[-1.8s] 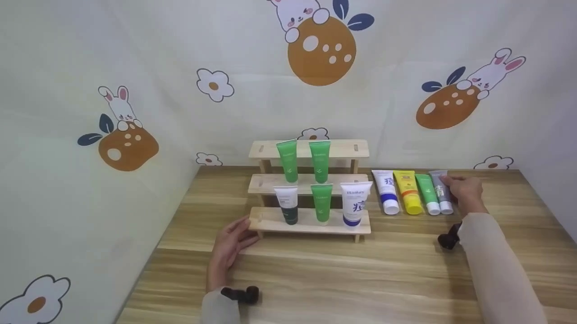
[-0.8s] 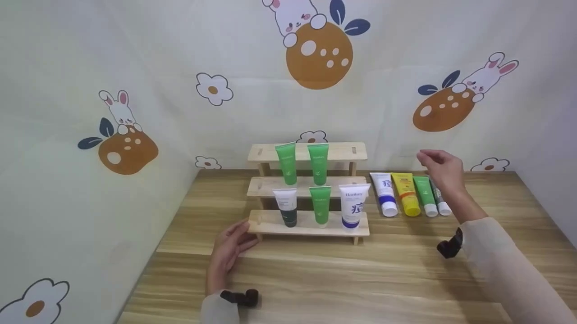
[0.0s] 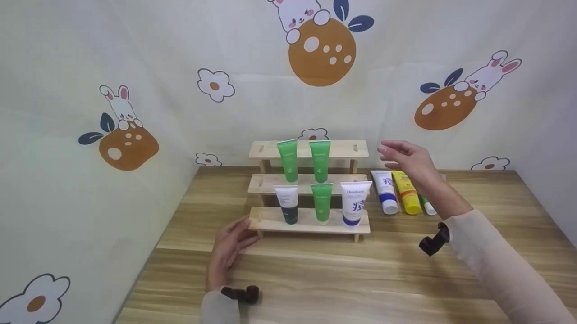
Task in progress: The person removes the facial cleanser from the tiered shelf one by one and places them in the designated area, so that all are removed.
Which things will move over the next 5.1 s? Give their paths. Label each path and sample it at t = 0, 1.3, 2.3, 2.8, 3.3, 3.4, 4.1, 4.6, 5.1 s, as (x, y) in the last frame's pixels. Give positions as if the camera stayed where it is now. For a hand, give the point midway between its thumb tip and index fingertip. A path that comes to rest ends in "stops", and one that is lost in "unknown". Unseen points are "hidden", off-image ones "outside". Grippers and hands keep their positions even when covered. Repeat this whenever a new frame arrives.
long green tube with white cap: (320, 161) (320, 161) (320, 161) (336, 154) (370, 146) (374, 147) (409, 164) (441, 174) (458, 184)
right hand: (377, 148) (332, 147) (319, 150) (339, 140) (374, 127) (379, 127) (412, 143) (442, 152) (460, 161)

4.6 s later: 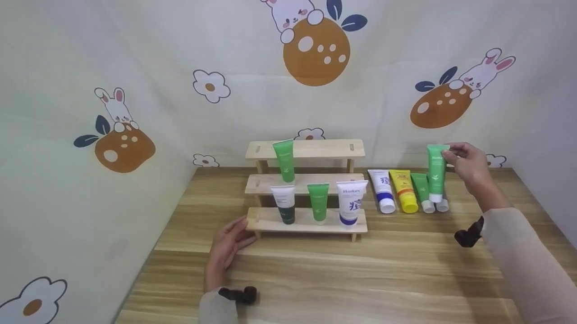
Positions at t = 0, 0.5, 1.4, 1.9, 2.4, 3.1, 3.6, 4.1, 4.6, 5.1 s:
long green tube with white cap: (437, 172) (453, 181) (449, 186) (452, 183) (459, 190) stops
right hand: (438, 150) (457, 159) (454, 167) (460, 166) (455, 164) (431, 142) (394, 125) (353, 129) (318, 137) (300, 144)

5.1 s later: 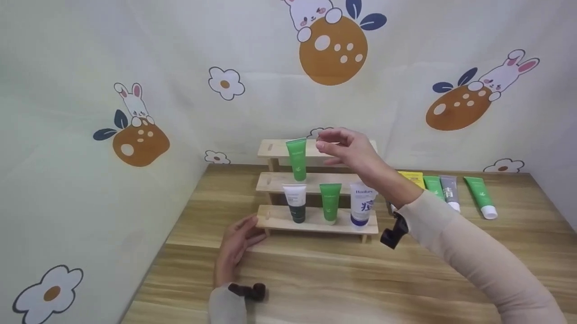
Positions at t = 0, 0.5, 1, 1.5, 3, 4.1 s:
long green tube with white cap: (298, 159) (298, 159) (297, 160) (298, 160) (353, 145) (428, 141)
right hand: (314, 143) (304, 145) (299, 147) (295, 150) (353, 131) (434, 127)

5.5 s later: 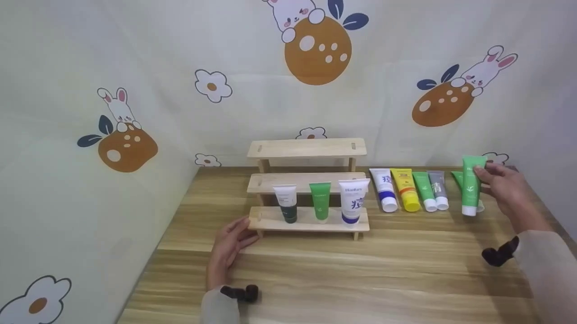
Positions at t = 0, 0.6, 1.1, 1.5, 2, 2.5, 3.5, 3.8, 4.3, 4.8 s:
long green tube with white cap: hidden (442, 199) (420, 206) (408, 215) (401, 227) (401, 234) (396, 238) stops

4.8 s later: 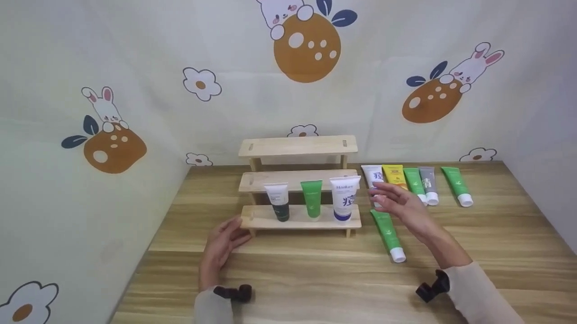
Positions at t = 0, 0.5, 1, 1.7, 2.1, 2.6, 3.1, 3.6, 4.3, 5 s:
white tube with blue band: (343, 198) (343, 198) (344, 200) (347, 200) (375, 201) (410, 210) (413, 222) (410, 231) (412, 237) (412, 237)
right hand: (372, 194) (360, 188) (348, 188) (344, 196) (374, 192) (408, 196) (410, 208) (404, 219) (403, 224) (408, 223)

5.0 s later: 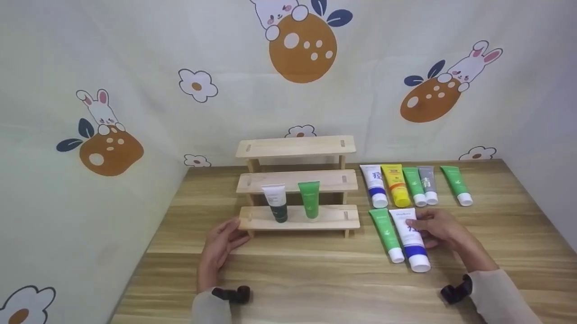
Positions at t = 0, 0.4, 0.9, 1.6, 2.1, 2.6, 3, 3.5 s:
right hand: (407, 223) (409, 220) (388, 215) (352, 197) (325, 195) (314, 193) (311, 194) (307, 199)

